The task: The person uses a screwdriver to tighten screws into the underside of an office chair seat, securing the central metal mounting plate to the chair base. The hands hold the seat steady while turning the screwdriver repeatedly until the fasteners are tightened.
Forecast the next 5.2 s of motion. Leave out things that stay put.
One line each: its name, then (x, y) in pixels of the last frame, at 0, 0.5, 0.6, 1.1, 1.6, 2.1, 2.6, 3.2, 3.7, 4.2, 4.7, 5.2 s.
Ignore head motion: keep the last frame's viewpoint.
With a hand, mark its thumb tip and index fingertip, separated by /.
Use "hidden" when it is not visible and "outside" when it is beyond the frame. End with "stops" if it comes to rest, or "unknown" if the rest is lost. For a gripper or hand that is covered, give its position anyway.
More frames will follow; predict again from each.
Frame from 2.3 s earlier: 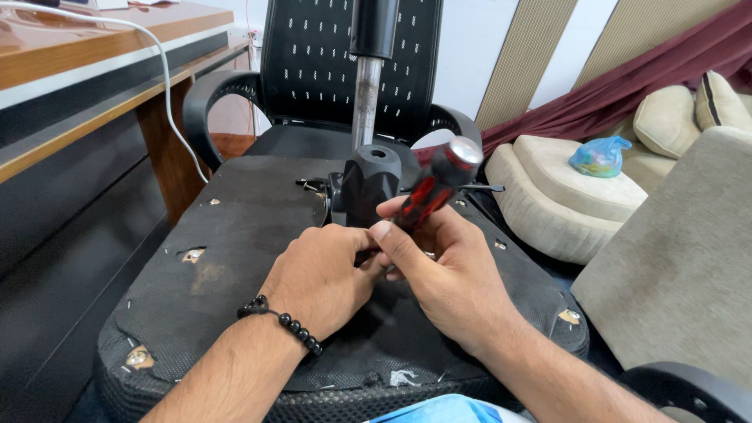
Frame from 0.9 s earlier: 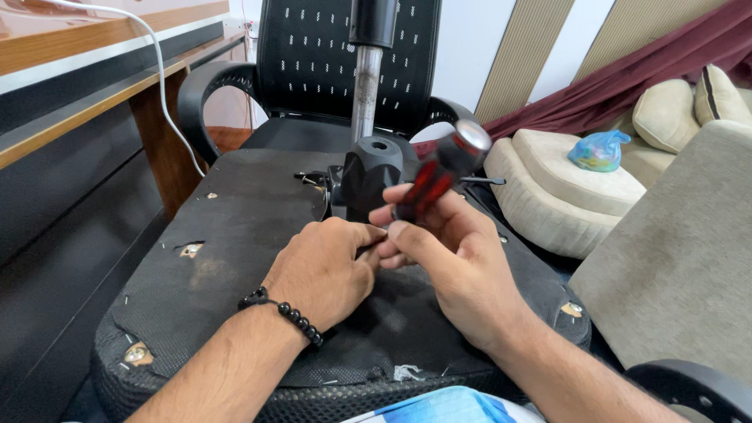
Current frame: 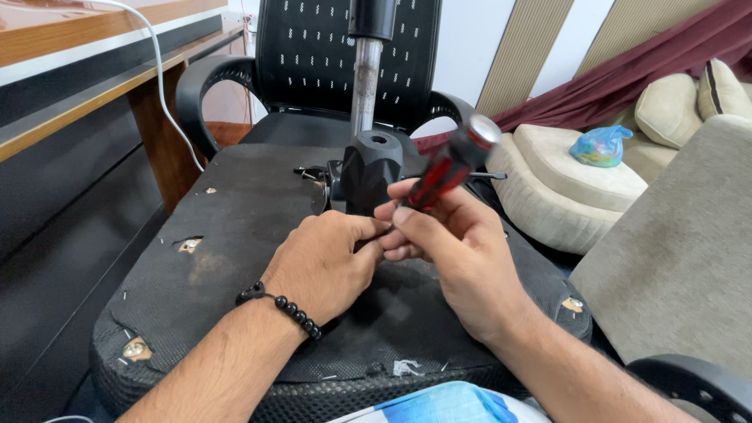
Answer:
red and black screwdriver: (429, 188) (415, 179) (411, 172) (406, 168) (418, 173) (449, 181) (424, 171) (443, 172) (451, 170) (441, 173) (450, 181) (465, 185)
left hand: (383, 243)/(384, 258) (383, 237)/(384, 231) (388, 235)/(384, 234) (379, 234)/(385, 237) (393, 232)/(384, 250) (391, 232)/(386, 250) (390, 229)/(393, 232) (392, 234)/(385, 238) (390, 235)/(387, 235) (396, 237)/(390, 242) (395, 238)/(390, 237) (395, 239)/(382, 253)
right hand: (406, 217)/(393, 194) (401, 214)/(395, 190) (402, 213)/(391, 193) (404, 210)/(393, 188) (406, 207)/(397, 189) (420, 202)/(416, 182) (407, 202)/(416, 192) (412, 193)/(404, 189) (413, 192)/(415, 184) (417, 198)/(418, 191) (417, 198)/(424, 195) (425, 194)/(428, 190)

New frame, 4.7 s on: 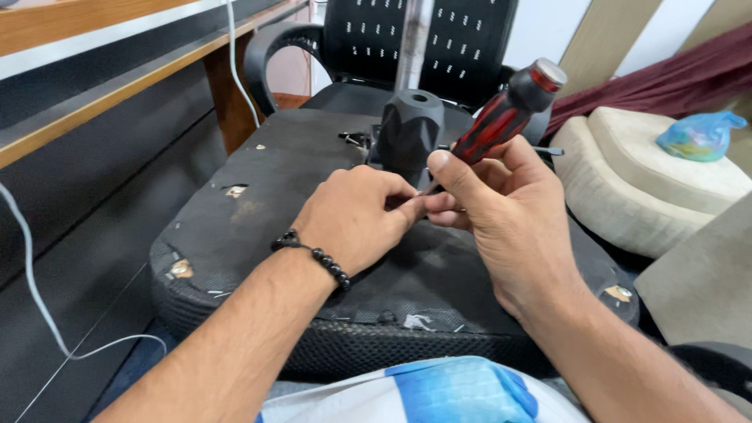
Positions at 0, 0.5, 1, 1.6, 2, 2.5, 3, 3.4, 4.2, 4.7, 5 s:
red and black screwdriver: (478, 140) (496, 145) (491, 142) (480, 136) (478, 139) (476, 132) (441, 126) (459, 134) (467, 133) (481, 136) (477, 135)
left hand: (417, 204)/(413, 203) (416, 204)/(403, 220) (410, 206)/(408, 211) (407, 206)/(405, 211) (407, 206)/(404, 210) (404, 205)/(400, 216) (405, 202)/(408, 204) (410, 200)/(412, 208) (412, 198)/(407, 212) (408, 195)/(403, 213) (409, 196)/(405, 203)
right hand: (439, 158)/(449, 156) (449, 154)/(454, 151) (451, 158)/(444, 145) (439, 164)/(433, 147) (447, 169)/(438, 136) (441, 170)/(432, 141) (420, 170)/(422, 153) (431, 170)/(423, 144) (438, 165)/(433, 144) (447, 160)/(444, 140) (447, 162)/(441, 141)

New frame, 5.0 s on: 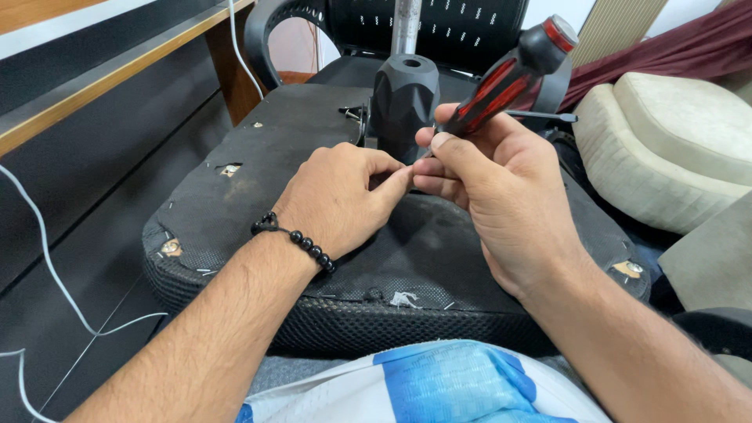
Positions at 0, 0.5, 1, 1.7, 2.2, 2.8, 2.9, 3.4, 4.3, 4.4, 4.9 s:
red and black screwdriver: (478, 108) (463, 115) (462, 112) (418, 120) (436, 113) (445, 112) (459, 113) (450, 128) (466, 128) (470, 131) (459, 136)
left hand: (405, 175)/(402, 184) (406, 175)/(405, 185) (412, 178)/(405, 179) (399, 193)/(401, 197) (405, 188)/(400, 200) (416, 183)/(410, 192) (415, 183)/(415, 197) (415, 191)/(404, 205) (408, 195)/(409, 192) (408, 191)/(403, 196) (408, 194)/(400, 206)
right hand: (444, 137)/(440, 116) (427, 148)/(430, 128) (428, 148)/(427, 134) (413, 163)/(411, 130) (417, 158)/(413, 140) (424, 153)/(424, 138) (423, 142)/(439, 135) (419, 157)/(430, 144) (426, 144)/(426, 137) (425, 150)/(434, 127) (417, 162)/(429, 150)

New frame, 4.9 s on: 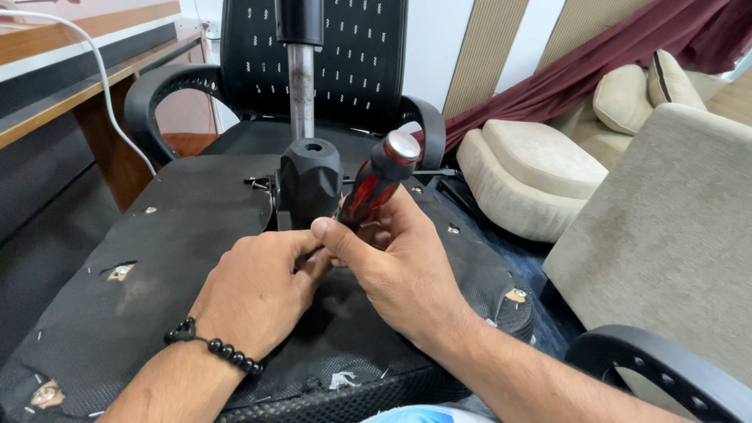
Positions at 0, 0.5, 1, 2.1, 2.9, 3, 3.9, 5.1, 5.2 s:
red and black screwdriver: (362, 200) (367, 199) (353, 201) (348, 198) (354, 200) (341, 186) (346, 193) (327, 189) (322, 191)
left hand: (325, 255)/(321, 267) (328, 251)/(329, 253) (319, 251)/(319, 267) (327, 245)/(331, 258) (322, 246)/(327, 255) (324, 244)/(321, 265) (329, 243)/(327, 242) (322, 245)/(329, 243) (321, 247)/(328, 250)
right hand: (326, 230)/(338, 215) (331, 219)/(340, 197) (327, 228)/(334, 200) (329, 233)/(324, 202) (335, 234)/(337, 200) (328, 222)/(323, 199) (321, 224)/(327, 211) (320, 233)/(318, 202) (315, 234)/(314, 207)

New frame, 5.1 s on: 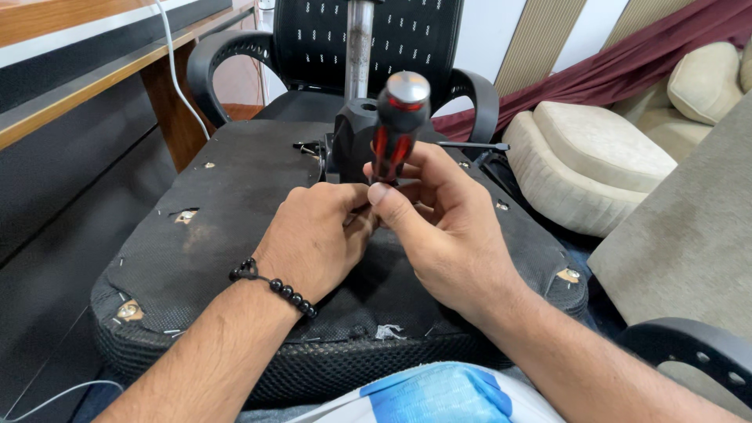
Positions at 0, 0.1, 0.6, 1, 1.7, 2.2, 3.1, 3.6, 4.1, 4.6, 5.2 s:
red and black screwdriver: (389, 156) (384, 157) (407, 139) (421, 154) (431, 160) (444, 161) (436, 154) (446, 167) (497, 113) outside outside
left hand: (374, 214)/(378, 213) (372, 216)/(376, 220) (391, 203)/(385, 208) (390, 212)/(386, 220) (394, 211)/(390, 227) (402, 211)/(399, 219) (397, 208)/(391, 221) (396, 216)/(392, 218) (417, 150)/(411, 147) (406, 49)/(402, 51) (389, 73)/(382, 78)
right hand: (379, 197)/(377, 169) (375, 198)/(373, 173) (401, 174)/(389, 154) (397, 188)/(389, 159) (390, 178)/(408, 171) (396, 168)/(414, 172) (427, 149)/(418, 157) (425, 170)/(420, 151) (532, 87)/(524, 66) outside outside

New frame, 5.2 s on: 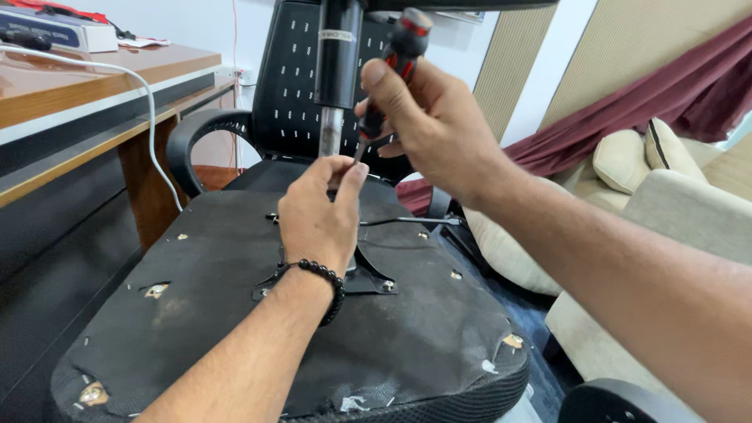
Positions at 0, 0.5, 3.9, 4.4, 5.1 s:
red and black screwdriver: (383, 96) (367, 92) (356, 127) (360, 139) hidden
left hand: (359, 166)/(354, 167) (355, 160)/(343, 158) (365, 146)/(371, 140) (381, 139)/(383, 166) (378, 170)/(378, 188)
right hand: (376, 75)/(365, 94) (366, 75)/(354, 83) (379, 111)/(380, 127) (390, 130)/(392, 152) (407, 143)/(403, 155)

